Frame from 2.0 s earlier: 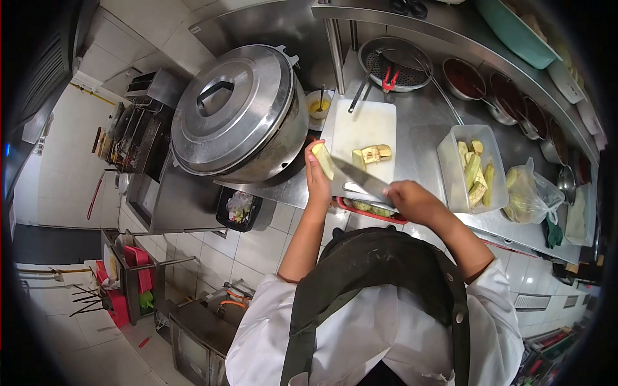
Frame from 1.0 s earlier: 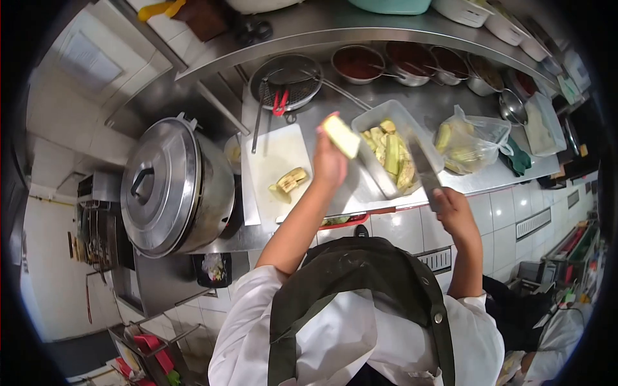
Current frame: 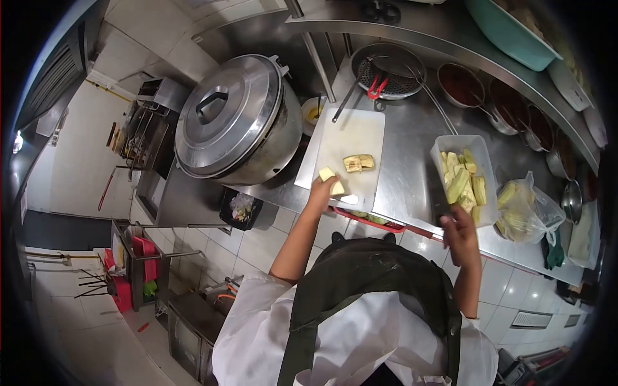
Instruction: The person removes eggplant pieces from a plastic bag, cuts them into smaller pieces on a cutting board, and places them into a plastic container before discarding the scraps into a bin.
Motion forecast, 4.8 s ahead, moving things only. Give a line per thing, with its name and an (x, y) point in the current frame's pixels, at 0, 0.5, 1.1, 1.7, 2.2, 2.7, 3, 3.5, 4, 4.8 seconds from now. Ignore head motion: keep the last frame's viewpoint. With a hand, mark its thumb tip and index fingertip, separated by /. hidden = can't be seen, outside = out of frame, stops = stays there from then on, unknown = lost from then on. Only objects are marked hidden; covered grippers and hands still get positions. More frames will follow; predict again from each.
kitchen knife: (438, 193) (370, 202) (350, 194) (359, 200) (365, 197) (349, 202) (350, 200) (358, 209) (521, 247) (516, 201)
peeled eggplant wedge: (331, 181) (342, 192) (330, 181) (325, 176) (323, 173) (322, 173) (319, 170) (332, 160) (450, 159) (454, 151)
left hand: (338, 175)/(337, 176) (330, 174)/(350, 187) (317, 166)/(338, 176) (310, 162)/(332, 168) (305, 161)/(329, 164) (306, 168)/(328, 164) (303, 168)/(324, 160) (308, 152)/(334, 147) (448, 143)/(462, 146) (371, 173)/(373, 149)
right hand: (442, 220)/(442, 207) (400, 220)/(390, 211) (385, 218)/(374, 204) (391, 223)/(380, 207) (395, 217)/(389, 207) (375, 214)/(370, 206) (375, 213)/(370, 204) (377, 225)/(376, 214) (517, 270)/(520, 261) (515, 228)/(518, 215)

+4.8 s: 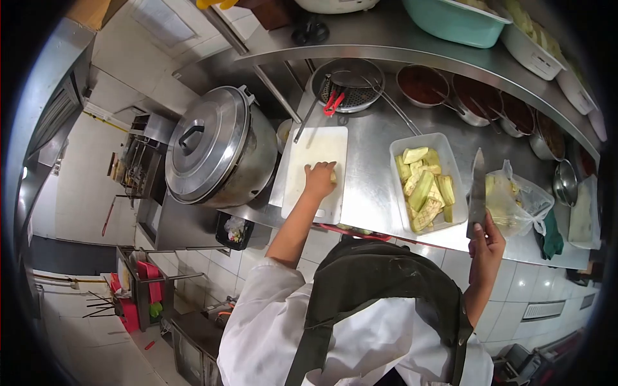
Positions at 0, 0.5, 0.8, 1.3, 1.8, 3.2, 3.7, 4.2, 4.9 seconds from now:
kitchen knife: (477, 195) (380, 179) (339, 176) (315, 177) (328, 173) (309, 188) (309, 188) (318, 184) (304, 188)
brown-streaked eggplant chunk: (330, 177) (317, 173) (308, 176) (300, 185) (302, 179) (305, 192) (304, 192) (294, 196) (295, 193)
left hand: (335, 186)/(334, 163) (301, 166)/(311, 171) (303, 183)/(298, 175) (306, 190)/(297, 177) (308, 184)/(301, 171) (309, 196)/(300, 184) (309, 196)/(299, 183) (292, 202)/(285, 188) (296, 199)/(291, 184)
right hand: (478, 224)/(484, 210) (380, 206)/(380, 210) (342, 201)/(347, 199) (328, 194)/(332, 190) (336, 194)/(341, 189) (326, 211)/(327, 207) (322, 205)/(324, 208) (327, 204)/(330, 202) (318, 208)/(319, 207)

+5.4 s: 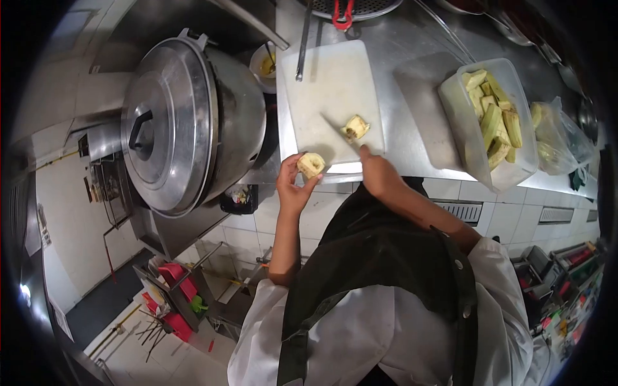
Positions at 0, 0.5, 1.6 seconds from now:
kitchen knife: (343, 134) (381, 119) (291, 200)
brown-streaked eggplant chunk: (311, 165) (311, 155) (270, 221)
small browned eggplant offcut: (356, 126) (356, 126) (275, 189)
left hand: (320, 175)/(301, 156) (324, 160)/(305, 147) (281, 221)/(264, 217)
right hand: (364, 164)/(364, 158) (396, 144)/(400, 148) (304, 202)/(309, 205)

